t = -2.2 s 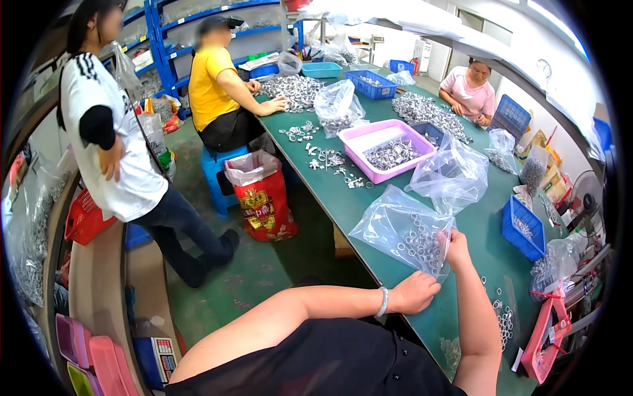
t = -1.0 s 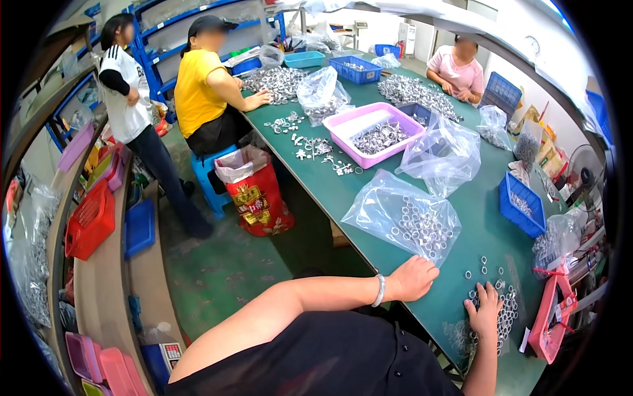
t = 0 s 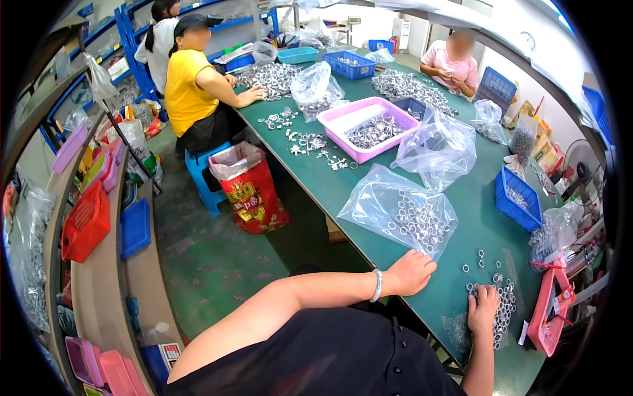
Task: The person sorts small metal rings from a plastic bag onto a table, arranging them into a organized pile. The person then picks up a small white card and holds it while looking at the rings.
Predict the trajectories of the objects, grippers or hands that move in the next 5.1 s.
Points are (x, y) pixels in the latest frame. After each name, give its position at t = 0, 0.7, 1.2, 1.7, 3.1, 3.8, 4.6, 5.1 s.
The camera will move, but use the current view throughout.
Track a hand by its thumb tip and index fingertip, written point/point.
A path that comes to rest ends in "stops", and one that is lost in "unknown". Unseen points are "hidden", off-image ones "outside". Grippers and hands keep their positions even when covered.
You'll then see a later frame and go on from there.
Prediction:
small white card: (523, 333) (523, 333) (523, 333) (523, 333) (524, 328) (468, 221) (430, 255) (438, 258)
left hand: (427, 276)/(433, 268) (426, 276)/(432, 269) (425, 276)/(431, 268) (415, 268)/(423, 260) (417, 272)/(424, 264) (426, 273)/(431, 266) (431, 273)/(442, 263) (428, 277)/(431, 271)
right hand: (472, 299)/(478, 289) (474, 292)/(480, 289) (474, 290)/(480, 288) (464, 280)/(472, 279) (519, 337)/(521, 336) (479, 238)/(480, 229) (448, 265)/(449, 264) (452, 270)/(451, 269)

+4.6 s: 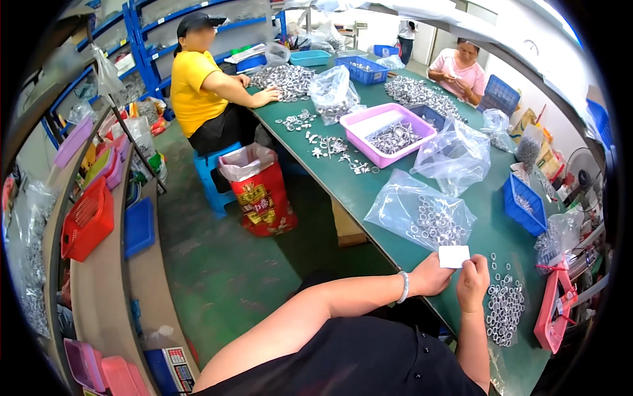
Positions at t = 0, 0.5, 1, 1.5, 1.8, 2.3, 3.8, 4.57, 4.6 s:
left hand: (450, 275)/(460, 265) (446, 279)/(449, 273) (447, 280)/(449, 273) (447, 280)/(449, 274) (446, 280)/(449, 273) (445, 281)/(448, 274) (438, 244)/(441, 246) stops
right hand: (466, 266)/(467, 266) (468, 271)/(469, 270) (469, 272)/(470, 269) (469, 272)/(470, 269) (470, 273)/(471, 269) (470, 272)/(471, 269) (472, 296)/(477, 284) (459, 272)/(456, 263) (459, 272)/(456, 263)

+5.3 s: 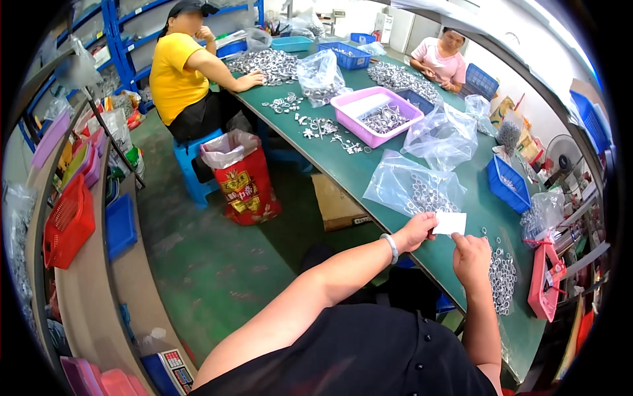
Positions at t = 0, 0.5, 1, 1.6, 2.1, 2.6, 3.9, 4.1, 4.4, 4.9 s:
left hand: (440, 218)/(442, 222) (438, 219)/(442, 222) (438, 219)/(442, 222) (434, 219)/(439, 221) (441, 219)/(444, 222) (446, 222)/(449, 225) (428, 222)/(434, 223) stops
right hand: (459, 247)/(455, 237) (453, 259)/(447, 252) (436, 337)/(438, 333) (430, 329)/(434, 326) (444, 360)/(444, 355) (441, 358)/(444, 349) (488, 286)/(500, 265) (483, 290)/(496, 267) (488, 288)/(495, 269) (491, 287)/(496, 272)

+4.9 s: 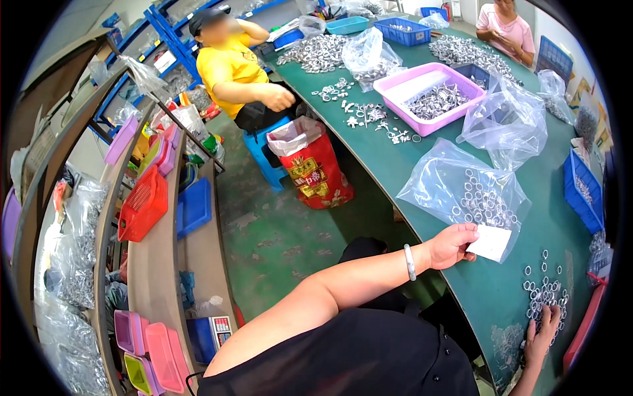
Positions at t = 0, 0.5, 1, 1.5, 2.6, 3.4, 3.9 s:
small white card: (490, 243) (490, 240) (471, 173) (465, 172) (521, 192) (497, 195) (496, 200)
left hand: (476, 234)/(484, 235) (474, 230)/(486, 231) (457, 170)/(461, 173) (452, 168)/(455, 170) (513, 188)/(515, 196) (492, 189)/(499, 194) (490, 194)/(498, 197)

